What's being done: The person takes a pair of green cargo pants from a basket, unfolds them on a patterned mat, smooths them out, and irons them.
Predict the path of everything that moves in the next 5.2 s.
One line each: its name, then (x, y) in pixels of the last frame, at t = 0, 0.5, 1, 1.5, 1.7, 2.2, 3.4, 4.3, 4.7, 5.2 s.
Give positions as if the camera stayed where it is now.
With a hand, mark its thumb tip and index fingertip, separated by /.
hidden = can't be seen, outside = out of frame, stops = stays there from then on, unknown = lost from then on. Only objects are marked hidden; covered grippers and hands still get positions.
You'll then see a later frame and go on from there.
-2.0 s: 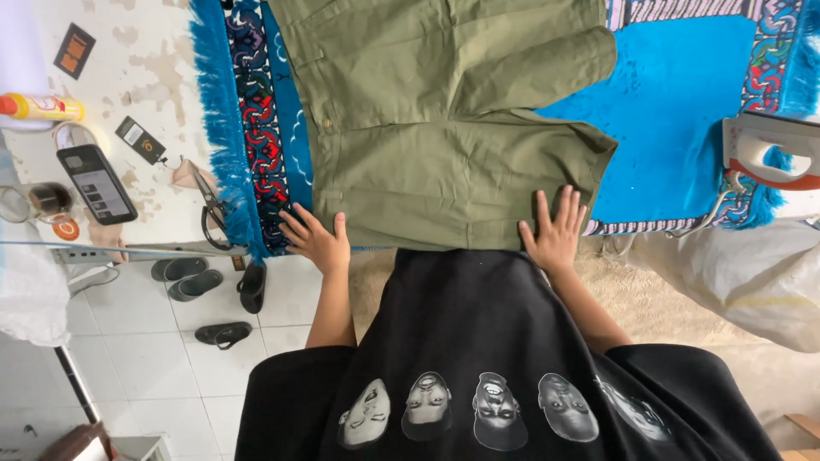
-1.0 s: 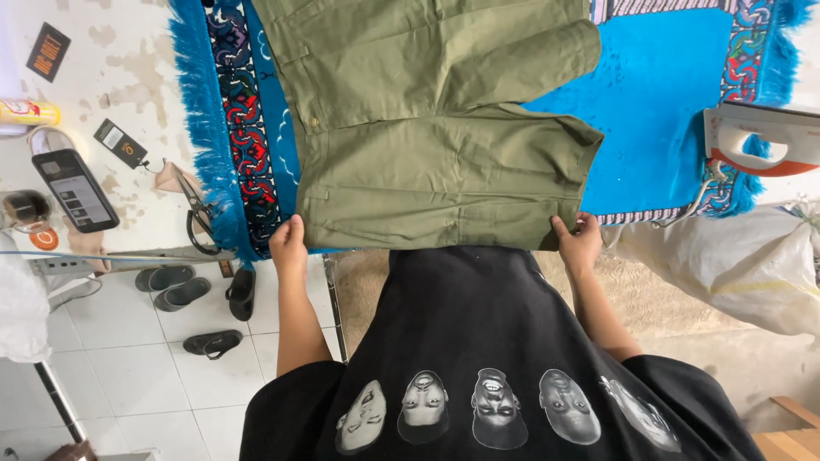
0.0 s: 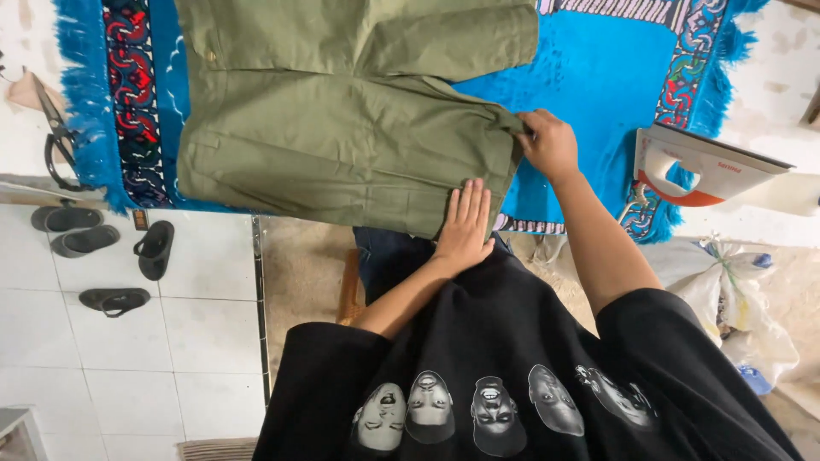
green cargo shorts: (352, 83) (349, 82) (353, 83) (362, 71) (365, 59) (368, 60) (369, 61) (352, 56) (347, 50) (368, 45)
left hand: (489, 242)/(488, 189) (481, 238)/(482, 207) (487, 242)/(496, 212) (503, 247)/(513, 222) (487, 228)/(511, 213) (489, 224)/(504, 197) (254, 22)/(247, 27) outside (285, 75)/(283, 72) (323, 69)/(316, 53)
right hand: (518, 135)/(517, 116) (522, 130)/(530, 101) (521, 112)/(520, 104) (448, 102)/(451, 95) outside outside (343, 198)/(330, 155) (318, 211)/(293, 191) (331, 148)/(333, 131) (350, 58)/(356, 62)

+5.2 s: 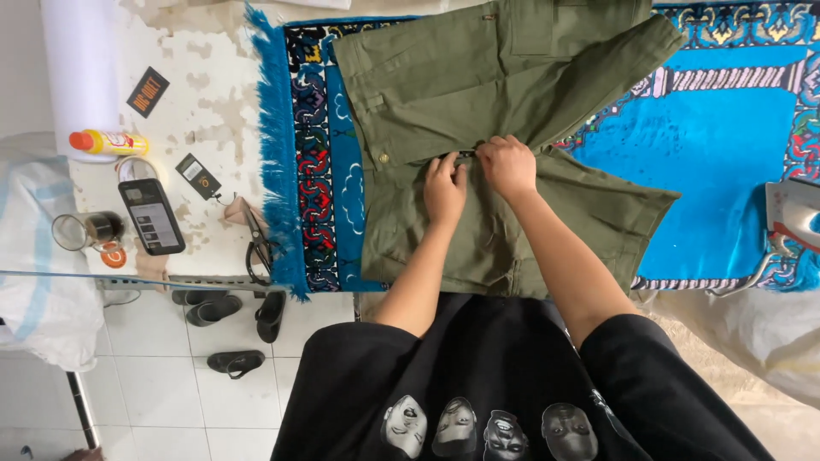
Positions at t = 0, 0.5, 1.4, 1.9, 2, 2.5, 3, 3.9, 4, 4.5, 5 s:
left hand: (464, 168)/(457, 157) (474, 164)/(467, 157) (475, 161)/(468, 154) (474, 161)/(470, 153) (472, 162)/(470, 155) (472, 162)/(470, 157) (472, 163)/(469, 156) (400, 167)/(398, 171) (398, 171)/(398, 177) (418, 222)/(398, 196) (448, 251)/(447, 226)
right hand: (480, 154)/(485, 156) (483, 156)/(484, 155) (481, 154)/(484, 146) (480, 154)/(483, 146) (480, 153)/(483, 146) (479, 154)/(483, 145) (481, 156)/(483, 145) (481, 167)/(484, 145) (479, 167)/(483, 146) (599, 216)/(619, 189) (592, 251)/(621, 222)

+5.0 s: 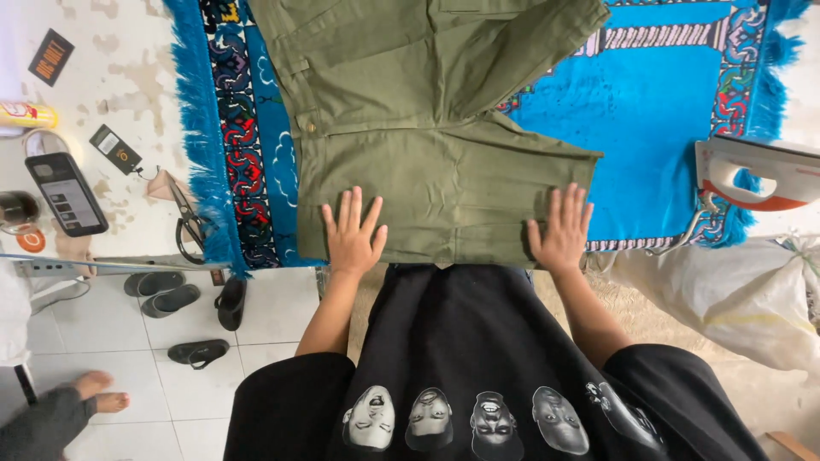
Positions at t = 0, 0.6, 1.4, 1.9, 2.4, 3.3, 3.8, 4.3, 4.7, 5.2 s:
left hand: (384, 225)/(381, 198) (494, 113)/(502, 85) (516, 117)/(475, 113) (513, 141)/(516, 105) (350, 151)/(315, 146) (375, 231)/(347, 215) (470, 228)/(467, 224) (468, 230)/(461, 228) (459, 227)/(457, 228) (459, 223)/(456, 224)
right hand: (529, 220)/(554, 189) (525, 245)/(543, 212) (563, 148)/(579, 142) (537, 182)/(557, 150) (566, 177)/(585, 177) (525, 219)/(536, 187) stops

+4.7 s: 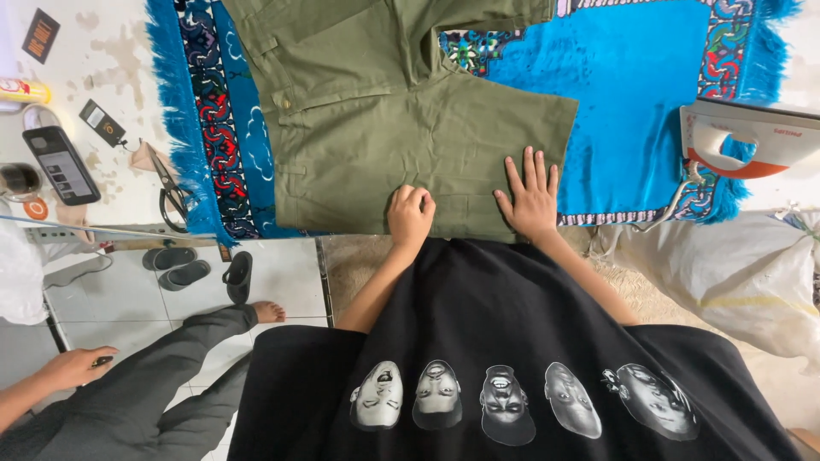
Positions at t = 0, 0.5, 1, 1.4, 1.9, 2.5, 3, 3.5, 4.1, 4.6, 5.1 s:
green cargo shorts: (410, 96) (410, 96) (410, 96) (410, 96) (410, 96) (410, 96) (410, 96) (410, 96) (410, 96) (402, 98) (393, 101)
white spray bottle with blue nozzle: hidden hidden outside outside (779, 286) (512, 285) (501, 267) (434, 258) (386, 250) stops
left hand: (426, 197)/(424, 199) (426, 193)/(423, 194) (432, 242)/(444, 220) (445, 253)/(459, 227) (394, 230)/(384, 203) (279, 200)/(263, 174) (272, 205)/(257, 173) (271, 205)/(256, 172) (263, 199)/(254, 170) (311, 115)/(287, 109) (288, 110)/(265, 100)
right hand: (495, 192)/(506, 157) (495, 193)/(506, 158) (724, 233)/(750, 235) outside (801, 276)/outside (506, 272)/(514, 262) (497, 249)/(507, 244) (422, 250)/(429, 238) (378, 256)/(385, 241) stops

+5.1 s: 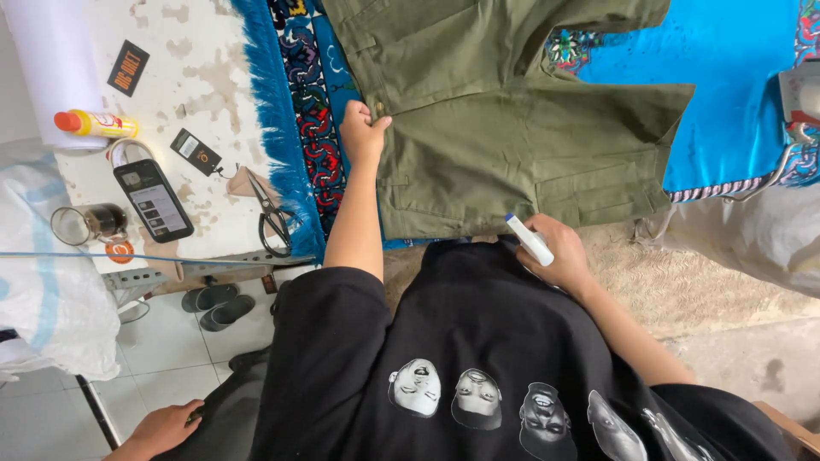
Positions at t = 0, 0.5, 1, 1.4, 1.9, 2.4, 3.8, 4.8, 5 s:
white spray bottle with blue nozzle: (529, 243) (583, 264) (580, 261) (614, 280) (626, 282) (603, 285) (648, 321) (522, 268) (509, 263)
left hand: (389, 119)/(367, 112) (442, 224)/(408, 188) (454, 174)/(450, 163) (486, 158)/(484, 156) (483, 151)/(482, 155) (452, 252)/(446, 254) (577, 206)/(571, 210) (383, 257)/(393, 260) (381, 258)/(392, 259)
right hand: (516, 249)/(526, 232) (566, 273)/(572, 255) (558, 260)/(565, 251) (587, 276)/(593, 268) (597, 279)/(605, 270) (577, 288)/(588, 270) (620, 305)/(634, 302) (513, 274)/(510, 252) (503, 268)/(500, 249)

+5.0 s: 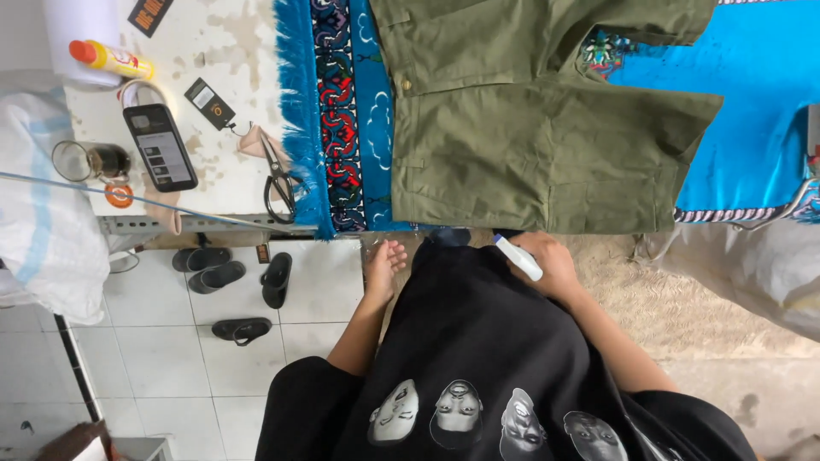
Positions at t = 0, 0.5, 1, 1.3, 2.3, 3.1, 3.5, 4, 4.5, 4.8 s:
green cargo shorts: (538, 90) (538, 90) (538, 90) (538, 90) (538, 90) (537, 73) (531, 68) (539, 14) (515, 47) (514, 43)
white spray bottle with blue nozzle: (518, 260) (569, 219) (697, 265) outside outside hidden hidden hidden hidden hidden
left hand: (385, 240)/(396, 243) (410, 228)/(411, 224) (449, 221)/(440, 225) (464, 219)/(462, 216) (461, 218)/(459, 223) (374, 42)/(355, 36) outside outside (579, 36)/(592, 34) (571, 52)/(566, 39)
right hand: (509, 265)/(508, 245) (551, 220)/(559, 205) (699, 242)/(721, 244) outside outside outside outside outside (673, 113)/(707, 92) (670, 120)/(709, 87)

